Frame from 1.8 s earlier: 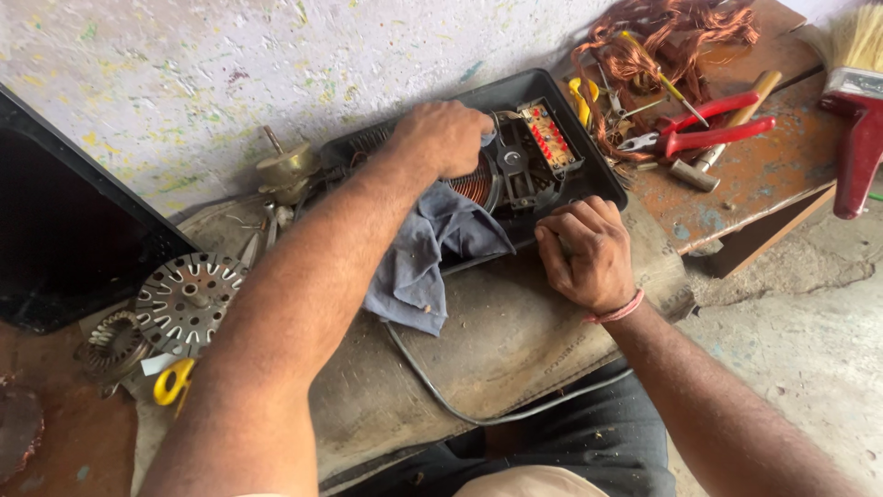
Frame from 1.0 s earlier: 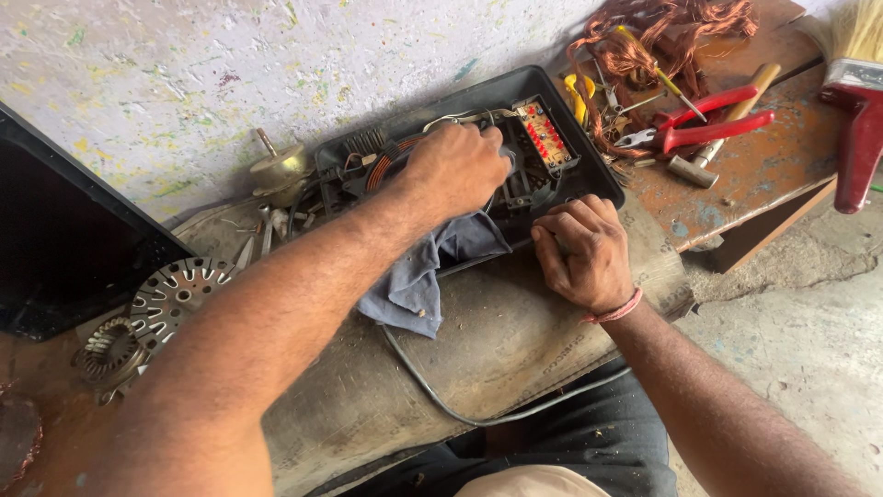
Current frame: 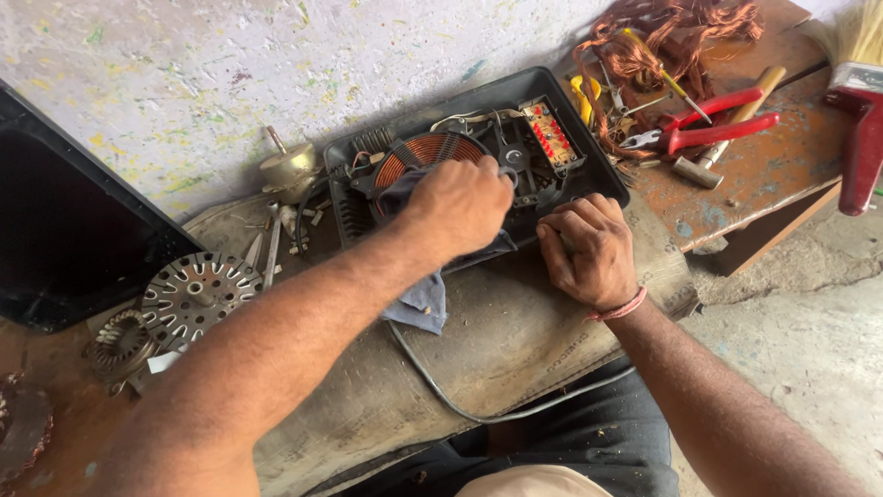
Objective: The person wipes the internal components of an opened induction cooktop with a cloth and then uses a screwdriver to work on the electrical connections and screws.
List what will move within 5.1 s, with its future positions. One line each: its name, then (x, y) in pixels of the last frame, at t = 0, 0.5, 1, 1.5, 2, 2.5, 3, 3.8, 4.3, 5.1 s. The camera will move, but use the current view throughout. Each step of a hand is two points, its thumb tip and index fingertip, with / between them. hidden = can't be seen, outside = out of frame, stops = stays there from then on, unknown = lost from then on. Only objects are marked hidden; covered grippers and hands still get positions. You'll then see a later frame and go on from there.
blue-grey cloth: (422, 287) (469, 261) (376, 358) (337, 371) (280, 362) stops
yellow-handled screwdriver: (662, 75) (662, 75) (691, 55) (714, 40) (596, 263) (581, 301) (571, 205) (557, 198) (546, 207) (535, 216)
left hand: (490, 198)/(477, 193) (424, 255)/(414, 257) (369, 371)/(346, 338) (296, 326)/(262, 313) (437, 354)/(417, 307) (455, 343)/(437, 345) (384, 298)/(367, 281) (380, 300)/(370, 291) stops
right hand: (543, 229)/(544, 227) (550, 224)/(551, 221) (677, 98)/(676, 90) (751, 46)/(738, 38) (510, 286)/(513, 276) (503, 328)/(504, 317) (519, 192)/(525, 183) (508, 191)/(511, 182) (501, 192)/(503, 186) (500, 195)/(504, 188)

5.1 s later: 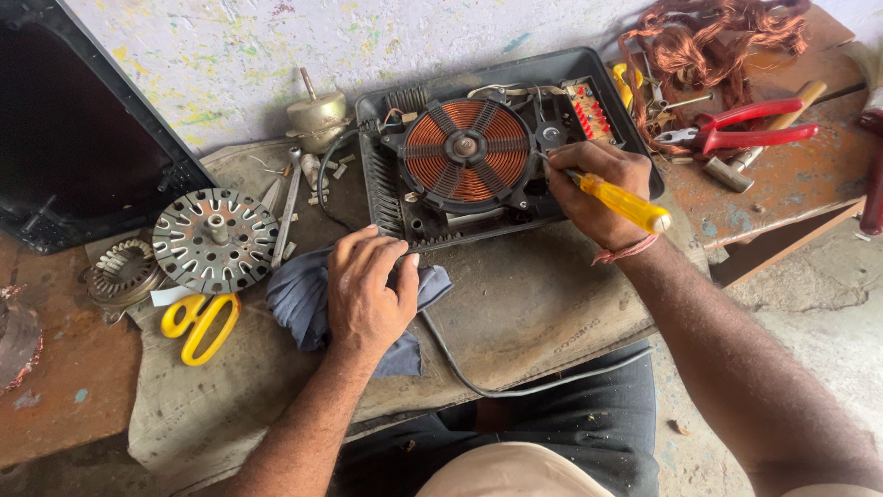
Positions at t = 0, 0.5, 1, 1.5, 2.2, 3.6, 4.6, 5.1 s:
blue-grey cloth: (310, 300) (310, 300) (310, 300) (310, 300) (310, 300) (364, 312) (447, 360) (478, 372)
yellow-handled screwdriver: (596, 186) (603, 166) (600, 183) (600, 184) (605, 171) (721, 123) stops
left hand: (412, 257)/(404, 244) (411, 257)/(403, 245) (411, 258)/(403, 247) (410, 259)/(402, 247) (409, 261)/(401, 248) (306, 298)/(301, 296) (252, 425)/(257, 428) (438, 410)/(443, 384)
right hand: (551, 166)/(558, 159) (546, 158)/(561, 148) (550, 166)/(553, 160) (548, 164)/(553, 157) (550, 165)/(553, 157) (561, 223)/(561, 208) (550, 303)/(530, 267) (520, 305)/(485, 295)

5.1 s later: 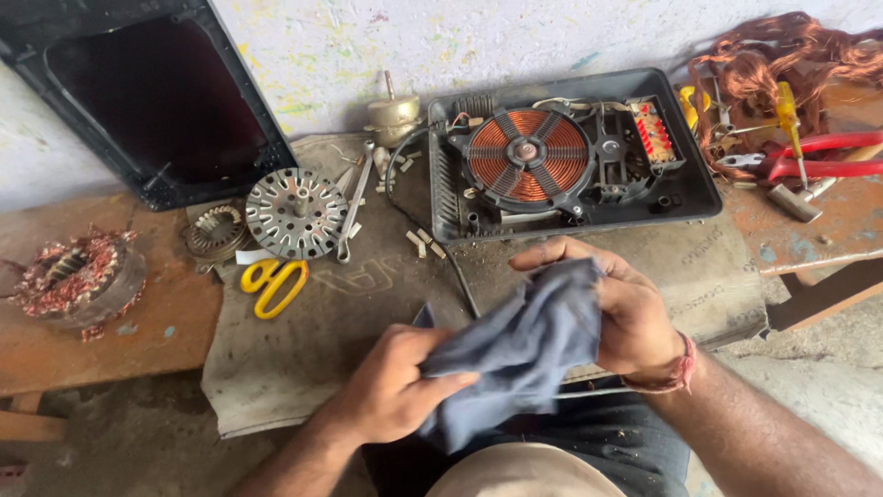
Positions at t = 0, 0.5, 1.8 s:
blue-grey cloth: (521, 345) (448, 317) (490, 353)
left hand: (481, 374)/(486, 356) (410, 295)/(431, 271) (468, 322)/(474, 305)
right hand: (570, 286)/(538, 274) (561, 281)/(511, 263) (516, 305)/(506, 307)

